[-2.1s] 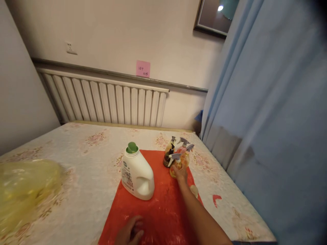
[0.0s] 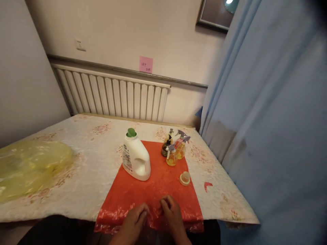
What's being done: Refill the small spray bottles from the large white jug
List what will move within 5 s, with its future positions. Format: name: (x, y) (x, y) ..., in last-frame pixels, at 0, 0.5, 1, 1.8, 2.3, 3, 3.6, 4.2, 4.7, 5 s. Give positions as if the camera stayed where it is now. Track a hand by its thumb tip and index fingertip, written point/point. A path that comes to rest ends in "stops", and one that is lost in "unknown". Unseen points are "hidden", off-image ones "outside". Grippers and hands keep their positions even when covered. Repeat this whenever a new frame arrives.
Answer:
large white jug with green spout: (136, 157) (136, 157) (136, 157) (136, 157) (136, 157) (134, 160) (133, 155) (129, 169) stops
left hand: (148, 209)/(148, 219) (140, 193)/(144, 173) (142, 195)/(145, 176) (142, 196)/(145, 176) (142, 198)/(144, 177) (122, 195)/(126, 186) (117, 189)/(120, 188) (111, 196)/(117, 189) (105, 204)/(111, 197) (105, 209)/(108, 200)
right hand: (162, 199)/(160, 206) (169, 193)/(170, 172) (169, 195)/(171, 173) (168, 196)/(169, 174) (160, 188)/(163, 170) (144, 163)/(145, 163) (143, 158)/(144, 159) (145, 168)/(145, 169) (147, 168)/(145, 167) (153, 177)/(153, 169)

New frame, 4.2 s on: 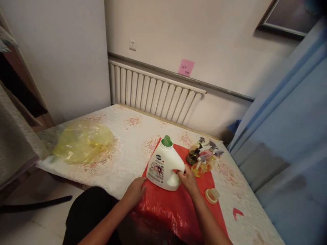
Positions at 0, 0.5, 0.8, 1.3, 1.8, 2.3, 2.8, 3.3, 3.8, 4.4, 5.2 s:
red plastic bag: (174, 198) (174, 198) (174, 198) (181, 197) (181, 198) (183, 194) (184, 195) (182, 196) (180, 196) (179, 195) (181, 191)
left hand: (143, 186)/(147, 180) (138, 192)/(143, 186) (137, 196)/(140, 188) (134, 198)/(134, 197) (134, 198)/(137, 194) (141, 189)/(140, 184) (144, 184)/(142, 181) (140, 192)/(139, 188) (132, 198)/(134, 190) (142, 194)/(142, 188) unknown
right hand: (179, 171)/(177, 171) (180, 171)/(177, 169) (185, 182)/(184, 173) (185, 234)/(183, 226) (186, 236)/(183, 236) (193, 221)/(189, 224) (193, 214)/(190, 219) (191, 225)/(190, 232) (188, 232)/(187, 239) (192, 229)/(189, 230) unknown

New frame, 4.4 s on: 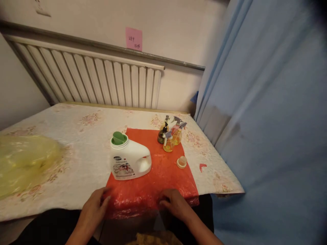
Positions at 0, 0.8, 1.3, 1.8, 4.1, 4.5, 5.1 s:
small clear yellow bottle: (169, 146) (168, 145) (168, 145) (168, 146) hidden (157, 181) (155, 182)
grey and white spray head with tube: (168, 135) (167, 136) (167, 136) (168, 136) (156, 178) (160, 175) (171, 163)
red plastic bag: (153, 177) (153, 165) stops

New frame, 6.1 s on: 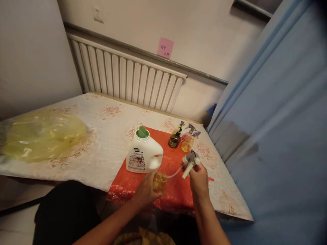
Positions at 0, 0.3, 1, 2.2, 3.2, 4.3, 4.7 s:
large white jug with green spout: (144, 153) (144, 153) (144, 153) (138, 155) (167, 139) (149, 142) (141, 149)
small clear yellow bottle: (159, 182) (157, 182) (144, 184) (126, 191) (138, 164) (135, 167) (136, 179)
grey and white spray head with tube: (190, 161) (205, 154) hidden (169, 154) stops
left hand: (159, 192)/(159, 172) (158, 191)/(157, 172) (144, 192)/(144, 174) (128, 200)/(125, 181) (139, 172)/(137, 156) (133, 175)/(135, 159) (135, 189)/(139, 168)
right hand: (183, 164)/(184, 160) (195, 154)/(193, 156) unknown

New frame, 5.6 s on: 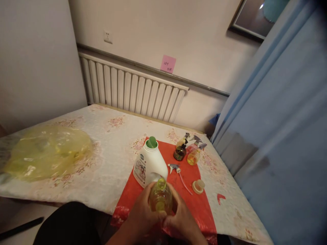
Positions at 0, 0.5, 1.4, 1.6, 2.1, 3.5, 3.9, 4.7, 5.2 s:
small clear yellow bottle: (160, 197) (173, 171) (168, 145) (167, 145) (167, 144) (167, 142) (166, 141) (166, 139) (165, 138)
left hand: (166, 212)/(162, 184) (149, 180)/(151, 176) (133, 164)/(137, 163) stops
right hand: (161, 221)/(165, 182) (171, 182)/(174, 157) (168, 154)/(167, 136) (166, 154)/(167, 135) (167, 153)/(166, 135) (172, 149)/(165, 132) (172, 147)/(164, 132) (172, 143)/(163, 131) (173, 142)/(162, 130)

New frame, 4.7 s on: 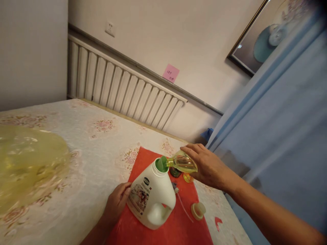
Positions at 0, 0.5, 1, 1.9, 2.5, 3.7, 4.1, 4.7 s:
large white jug with green spout: (152, 195) (152, 195) (152, 195) (152, 196) (152, 195) (154, 187) (155, 189) (153, 195)
small clear yellow bottle: (183, 162) (183, 161) (181, 160) (178, 159) (178, 159) (148, 148) (146, 147) (149, 147)
right hand: (191, 168)/(180, 150) (193, 166)/(179, 149) (193, 162)/(178, 148) (191, 165)/(175, 150) (192, 165)/(175, 151) (148, 153)/(151, 145) (147, 155)/(144, 146) (177, 188)/(177, 185)

